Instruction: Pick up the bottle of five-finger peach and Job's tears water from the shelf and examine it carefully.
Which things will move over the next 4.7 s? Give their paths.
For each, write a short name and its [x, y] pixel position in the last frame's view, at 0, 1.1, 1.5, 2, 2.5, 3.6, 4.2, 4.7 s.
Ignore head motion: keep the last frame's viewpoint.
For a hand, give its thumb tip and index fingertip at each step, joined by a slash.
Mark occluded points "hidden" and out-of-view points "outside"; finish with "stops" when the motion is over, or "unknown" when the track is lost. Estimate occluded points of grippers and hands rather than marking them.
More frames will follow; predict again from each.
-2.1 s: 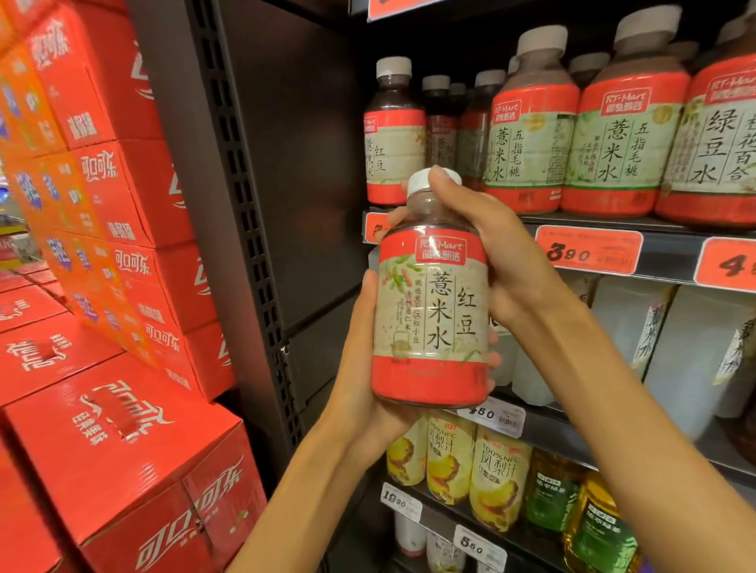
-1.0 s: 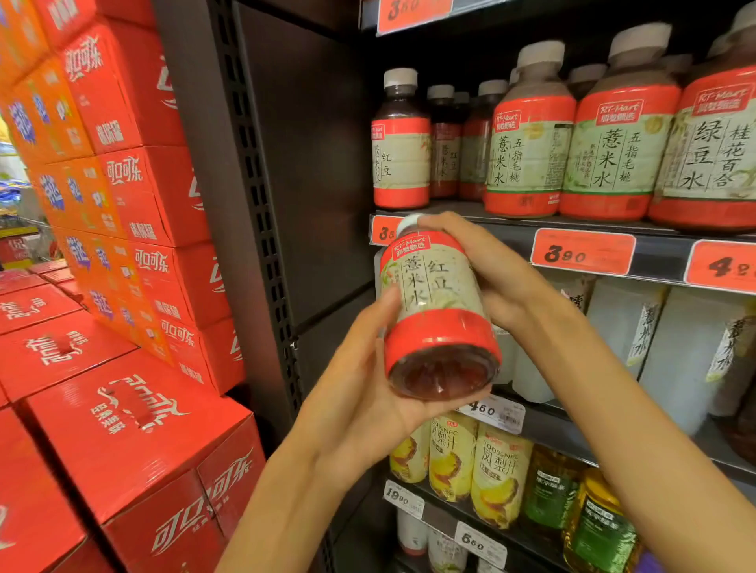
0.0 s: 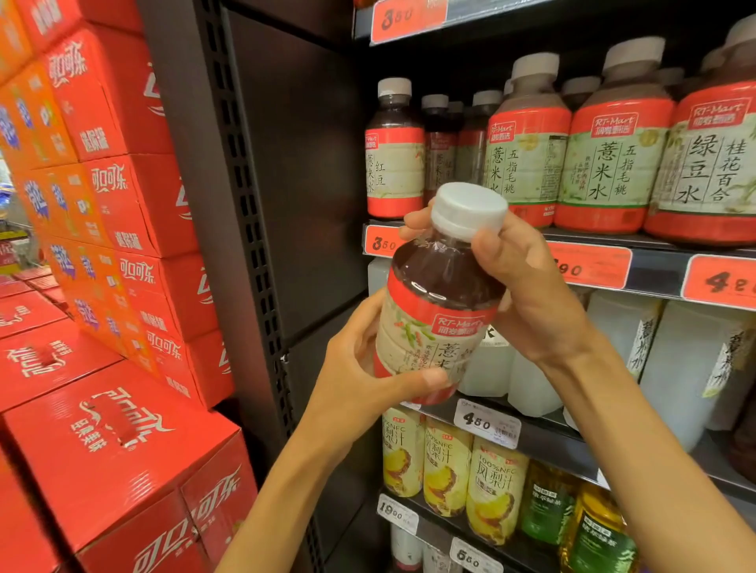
red bean and Job's tears water bottle: [435, 307] [451, 261] [442, 254] [441, 174] [444, 158] [452, 152] stops
five-finger peach and Job's tears water bottle: [526, 145] [526, 145] [526, 145] [526, 145] [526, 145] [526, 145] [515, 142] [504, 163]
left hand: [445, 371]/[420, 293] [425, 263]/[435, 255] [423, 251]/[451, 250] [466, 240]/[419, 180] [467, 210]/[425, 166] [474, 197]/[416, 164] [501, 210]/[474, 169] [499, 230]/[478, 192]
right hand: [470, 219]/[419, 205] [455, 150]/[435, 171] [439, 152]/[420, 159] [444, 80]/[436, 75] [444, 67]/[446, 60] [497, 98]/[503, 66] [487, 117]/[555, 49] [509, 117]/[542, 72]

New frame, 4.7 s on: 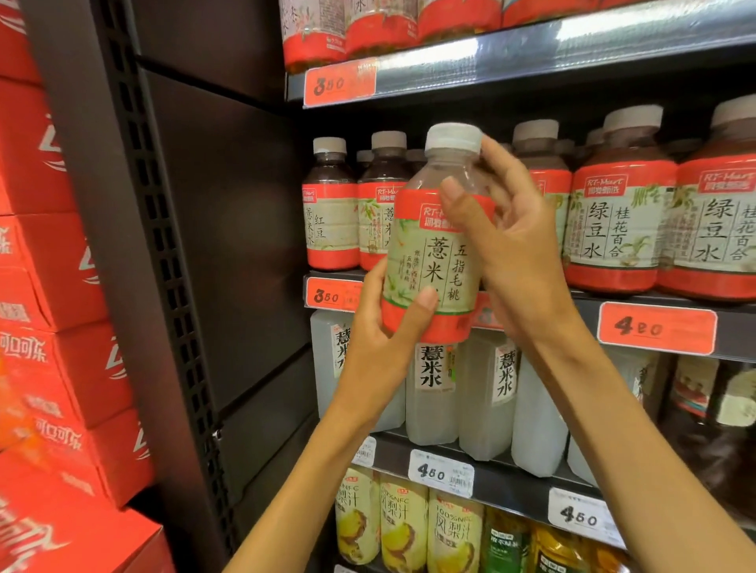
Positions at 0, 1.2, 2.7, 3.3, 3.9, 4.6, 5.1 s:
five-finger peach and Job's tears water bottle: [439, 242] [443, 414] [402, 464] [391, 456] [417, 435] [435, 435] [422, 428]
left hand: [439, 290]/[416, 251] [385, 363]/[439, 358] [374, 409]/[440, 426] [396, 424]/[421, 402] [433, 440]/[372, 341] [422, 424]/[426, 377] [362, 371]/[430, 367]
right hand: [439, 188]/[464, 146] [442, 249]/[407, 288] [394, 355]/[363, 364] [395, 293]/[361, 317] [456, 398]/[415, 316] [414, 271]/[399, 292] [415, 267]/[383, 295]

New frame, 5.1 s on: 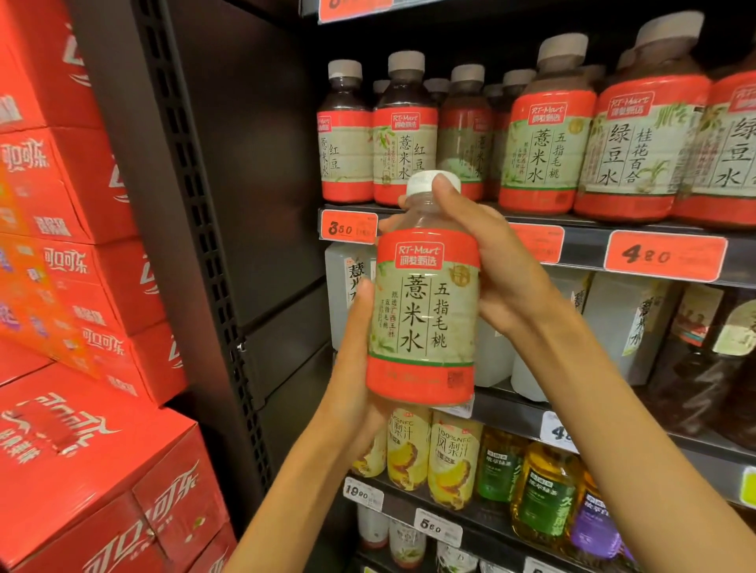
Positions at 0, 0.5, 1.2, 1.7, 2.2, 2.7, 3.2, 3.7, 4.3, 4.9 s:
five-finger peach and Job's tears water bottle: [424, 298] [435, 299] [431, 317] [426, 325] [420, 328] [413, 322] [416, 319] [401, 343] [434, 339] [438, 335]
left hand: [373, 282]/[437, 287] [394, 295]/[447, 285] [392, 302]/[442, 293] [381, 301]/[431, 307] [382, 304]/[445, 311] [385, 317]/[463, 339] [375, 321]/[421, 327] [381, 312]/[407, 299] [418, 335]/[451, 325] [450, 378]/[457, 354]
right hand: [426, 182]/[394, 210] [430, 176]/[405, 200] [416, 196]/[401, 230] [410, 210]/[407, 231] [398, 239]/[399, 252] [397, 223]/[387, 233] [404, 224]/[400, 226] [369, 307]/[382, 278] [426, 236]/[405, 262] [421, 231]/[402, 258]

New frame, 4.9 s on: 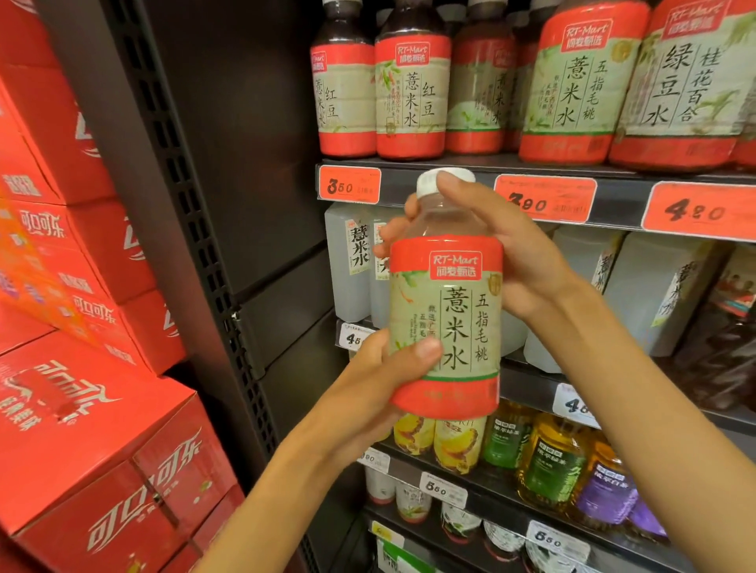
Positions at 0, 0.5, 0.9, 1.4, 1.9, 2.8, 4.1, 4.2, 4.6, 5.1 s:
five-finger peach and Job's tears water bottle: [445, 305] [431, 287] [440, 295] [459, 308] [445, 296] [458, 324] [435, 254] [445, 236] [475, 91] [474, 75]
left hand: [458, 355]/[466, 325] [449, 337]/[443, 303] [465, 350]/[453, 309] [444, 335]/[478, 323] [430, 300]/[454, 298] [429, 316]/[474, 305] [462, 330]/[417, 247] [474, 305]/[425, 227] [486, 156]/[417, 95] [474, 132]/[440, 89]
right hand: [427, 184]/[405, 216] [423, 168]/[396, 206] [434, 173]/[410, 202] [448, 172]/[436, 193] [430, 169]/[412, 203] [426, 212]/[396, 255] [422, 225]/[412, 180] [434, 178]/[431, 140] outside outside

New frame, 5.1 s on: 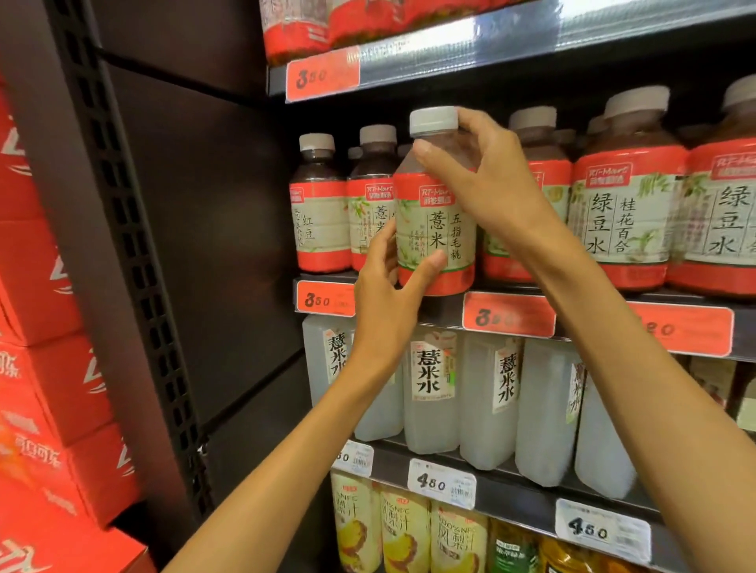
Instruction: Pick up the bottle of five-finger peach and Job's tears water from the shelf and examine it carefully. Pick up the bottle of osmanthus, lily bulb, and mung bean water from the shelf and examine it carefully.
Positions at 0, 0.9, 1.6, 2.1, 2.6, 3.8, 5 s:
five-finger peach and Job's tears water bottle: [541, 189] [541, 189] [523, 196] [523, 197] [529, 220] [567, 384] [626, 441]
left hand: [439, 256]/[406, 219] [450, 244]/[436, 198] [518, 260]/[478, 207] [524, 259]/[475, 197] [537, 272]/[495, 226] [522, 384]/[582, 386] [599, 424]/outside
right hand: [413, 146]/[429, 121] [497, 124]/[519, 84] [505, 117]/[525, 92] [511, 115]/[528, 88] [540, 104]/[541, 84] [578, 225]/[544, 252] [613, 291]/[610, 322]

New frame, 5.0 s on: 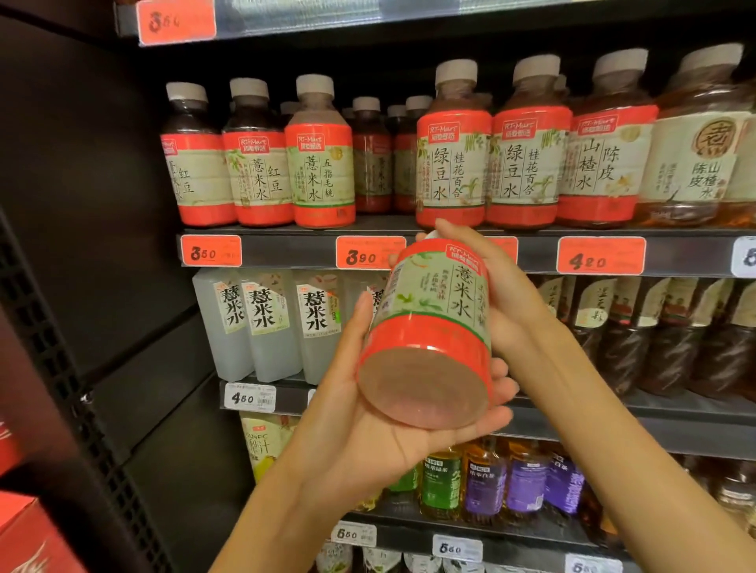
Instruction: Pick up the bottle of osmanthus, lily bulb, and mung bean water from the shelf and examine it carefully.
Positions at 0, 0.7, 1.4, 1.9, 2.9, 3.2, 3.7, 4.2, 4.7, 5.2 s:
five-finger peach and Job's tears water bottle: [430, 328] [449, 341] [444, 320] [438, 326] [437, 323] [444, 318] [456, 344] [430, 371] [421, 376] [429, 322]
left hand: [376, 299]/[485, 353] [447, 352]/[469, 341] [478, 401]/[436, 311] [461, 405]/[434, 316] [401, 309]/[431, 312] [431, 317]/[457, 315] [455, 376]/[459, 360] [419, 319]/[484, 349] [405, 374]/[455, 366] [447, 379]/[432, 324]
right hand: [427, 223]/[421, 244] [439, 226]/[412, 257] [446, 243]/[424, 215] [446, 281]/[417, 248] [431, 219]/[417, 247] [439, 218]/[413, 240] [430, 240]/[417, 264] [414, 294]/[397, 325] [406, 292]/[396, 308] [433, 218]/[409, 224]

